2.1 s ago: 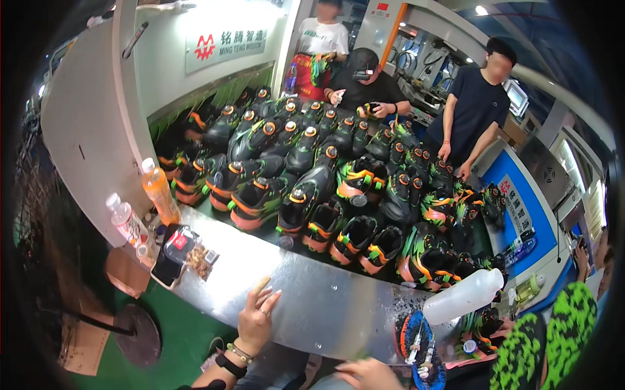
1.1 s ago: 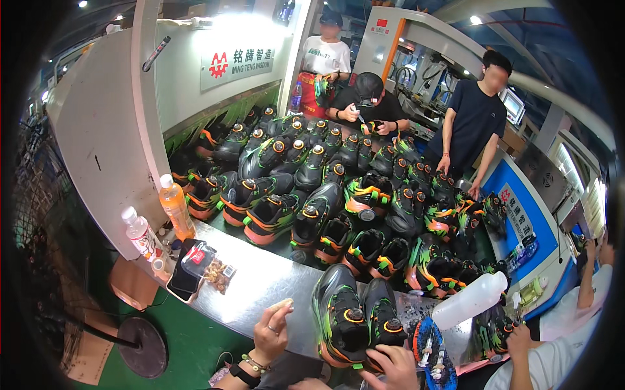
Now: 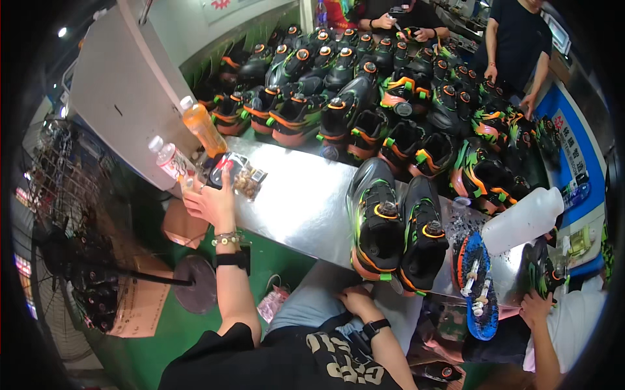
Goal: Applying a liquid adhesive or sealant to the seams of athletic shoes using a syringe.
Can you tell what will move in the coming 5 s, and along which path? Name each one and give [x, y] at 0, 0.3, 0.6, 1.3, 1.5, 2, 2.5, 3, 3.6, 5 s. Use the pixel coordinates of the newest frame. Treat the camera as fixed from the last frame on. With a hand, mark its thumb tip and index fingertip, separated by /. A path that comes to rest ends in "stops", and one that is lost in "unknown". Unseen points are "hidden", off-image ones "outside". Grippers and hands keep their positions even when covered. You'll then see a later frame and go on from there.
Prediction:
clear snack bag with red label: [240, 176] [233, 168] [315, 247] [329, 301] [339, 306] [360, 298] [372, 303] [357, 293] [351, 307] [353, 325]
left hand: [228, 172]/[198, 177] [228, 171]/[224, 173] [291, 210]/[279, 207] [321, 296]/[325, 286] [340, 309]/[349, 299] [351, 297]/[350, 291] [362, 304]/[363, 297] [351, 294]/[355, 282] [349, 311]/[359, 293] [346, 320]/[350, 303]
right hand: [335, 295]/[343, 297] [331, 296]/[338, 296] [316, 322]/[315, 308] [337, 313]/[342, 299] [351, 311]/[352, 303] [365, 305]/[362, 297] [374, 309]/[375, 308] [363, 306]/[369, 299] [365, 313]/[367, 307] [351, 330]/[357, 315]

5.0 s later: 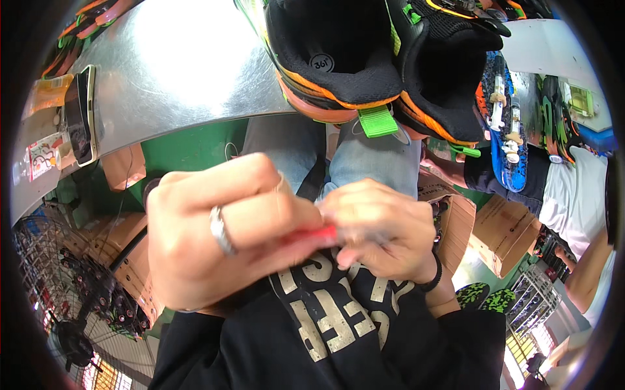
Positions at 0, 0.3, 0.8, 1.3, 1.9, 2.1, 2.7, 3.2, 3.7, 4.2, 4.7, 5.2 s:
clear snack bag with red label: [330, 235] [300, 364] outside [136, 213] [85, 110] stops
black, green and orange sneaker: [444, 66] [444, 66] [444, 66] [444, 66] [444, 66] [444, 66] [444, 66] [444, 66] [444, 66] [444, 66] [393, 29] [442, 29]
syringe with yellow needle and padded plunger: [513, 136] [513, 136] [513, 136] [513, 136] [513, 136] [513, 136] [513, 136] [515, 138] [517, 177] [532, 177] [534, 147] [532, 155]
left hand: [310, 241]/[302, 217] outside outside [91, 219]/[72, 220] [65, 149]/[44, 161] [91, 145]/[67, 139] [221, 111]/[222, 84] [220, 114]/[218, 88] [216, 110]/[217, 84] [385, 165]/[362, 80] [291, 105]/[306, 70] [357, 152]/[421, 60]
right hand: [328, 256]/[328, 222] [361, 389]/[354, 375] outside [332, 336]/[322, 223] [446, 209]/[439, 187] [522, 170]/[517, 158] [493, 153]/[519, 126] [494, 167]/[509, 137] [522, 211]/[520, 180] [503, 174]/[523, 175] [493, 125]/[523, 135] [530, 175]/[532, 155]

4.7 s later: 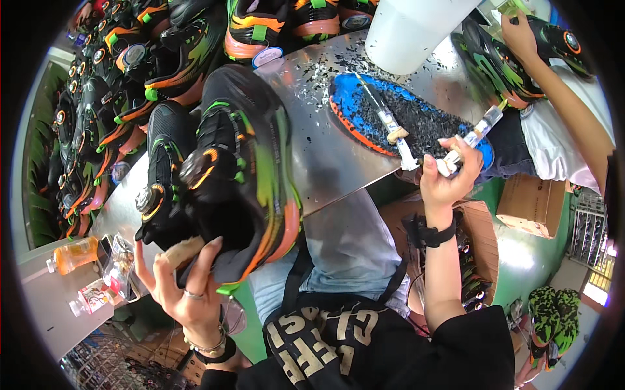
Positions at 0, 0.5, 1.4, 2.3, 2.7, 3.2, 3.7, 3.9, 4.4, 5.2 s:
black, green and orange sneaker: [242, 175] [236, 186] [252, 200] [253, 197] [247, 199] [252, 208] [266, 215] [268, 217] [268, 221] [301, 247]
syringe with yellow needle and padded plunger: [473, 138] [475, 151] [428, 160] [314, 169] [331, 192] [353, 231] [374, 252] [377, 255] [388, 253] [402, 253]
left hand: [216, 263]/[210, 242] [260, 278]/[222, 241] [317, 283]/[273, 266] [301, 266]/[325, 270] [297, 282]/[300, 295] [335, 269]/[302, 271] [313, 288]/[232, 267] [310, 289]/[233, 265] [327, 293]/[259, 258] [348, 293]/[298, 244]
right hand: [415, 151]/[455, 135] [477, 178]/[479, 145] [541, 227]/[460, 201] [420, 190]/[359, 214] [448, 223]/[360, 244] [455, 272]/[379, 273] [465, 288]/[398, 291] [471, 285]/[404, 293] [434, 254]/[395, 278] [447, 257]/[391, 287]

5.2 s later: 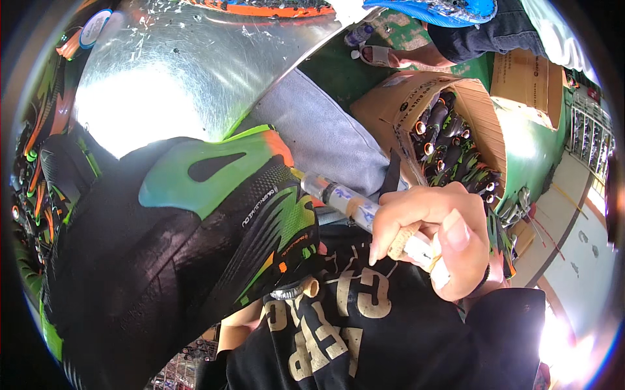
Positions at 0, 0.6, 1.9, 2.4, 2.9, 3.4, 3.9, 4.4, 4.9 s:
black, green and orange sneaker: [186, 244] [169, 218] [175, 175] [166, 118] [132, 132] [112, 120] [104, 122] [114, 100] [114, 100]
syringe with yellow needle and padded plunger: [363, 213] [346, 260] [355, 304] [322, 283] [285, 274] [300, 287] [418, 85] [418, 19] [461, 31]
left hand: [312, 253]/[198, 225] [302, 285]/[179, 268] [183, 290]/[131, 256] [55, 270]/[110, 215] unknown
right hand: [466, 222]/[367, 249] [514, 291]/[400, 303] outside/[368, 379] outside/[336, 364] [340, 353]/[306, 315] [335, 361]/[307, 343] [422, 179]/[399, 146] [453, 32]/[400, 33] [508, 65]/[447, 42]

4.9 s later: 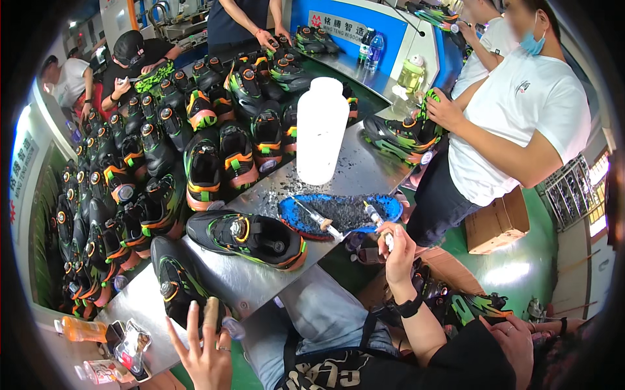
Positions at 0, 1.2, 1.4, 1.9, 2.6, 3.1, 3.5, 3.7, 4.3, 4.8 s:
black, green and orange sneaker: [183, 283] [184, 288] [189, 286] [238, 290] [251, 294] [250, 295] [249, 298] [248, 302] [249, 300] [253, 297]
syringe with yellow needle and padded plunger: [380, 224] [372, 227] [361, 230] [365, 232] [372, 235] [395, 180] [394, 106] [402, 129] [386, 210] [384, 214]
left hand: [219, 334]/[222, 320] [209, 344]/[209, 321] [202, 323]/[211, 304] [279, 313]/[273, 297] [280, 315]/[284, 310] [282, 321]/[289, 309] [279, 318]/[293, 305] [287, 320]/[293, 306] stops
right hand: [398, 227]/[377, 230] [390, 223]/[369, 231] [377, 224]/[359, 237] [378, 228]/[360, 238] [392, 227]/[369, 240] [415, 170]/[391, 182] [406, 91]/[390, 107] [414, 113]/[395, 130] [415, 194]/[388, 213] [408, 197]/[384, 217]

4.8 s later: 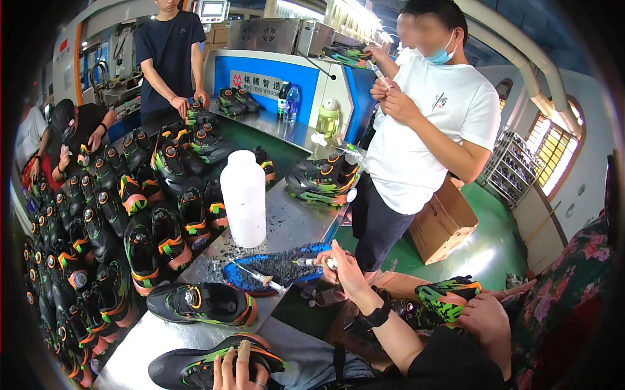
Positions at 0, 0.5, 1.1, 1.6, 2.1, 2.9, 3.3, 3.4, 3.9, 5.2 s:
black, green and orange sneaker: [215, 363] [208, 369] [215, 377] [222, 378] [223, 375] [227, 358] [223, 357] [226, 348] [221, 350] [212, 370]
syringe with yellow needle and padded plunger: [317, 262] [329, 261] [354, 270] [299, 355] [297, 349] [295, 349] [273, 340] [271, 334] [268, 340] [261, 349]
left hand: [253, 377]/[258, 366] [253, 377]/[251, 371] outside/[262, 385] outside/[260, 388] outside/[256, 384] [250, 383]/[237, 359] [240, 371]/[224, 348] [240, 369]/[220, 345] [223, 363]/[199, 340] [191, 354]/[168, 347]
right hand: [335, 241]/[319, 265] [346, 246]/[328, 263] [395, 263]/[360, 286] [350, 333]/[314, 366] [346, 325]/[310, 359] [331, 336]/[315, 360] [311, 323]/[295, 350] [307, 319]/[291, 347] [306, 325]/[288, 351] [291, 323]/[286, 352]

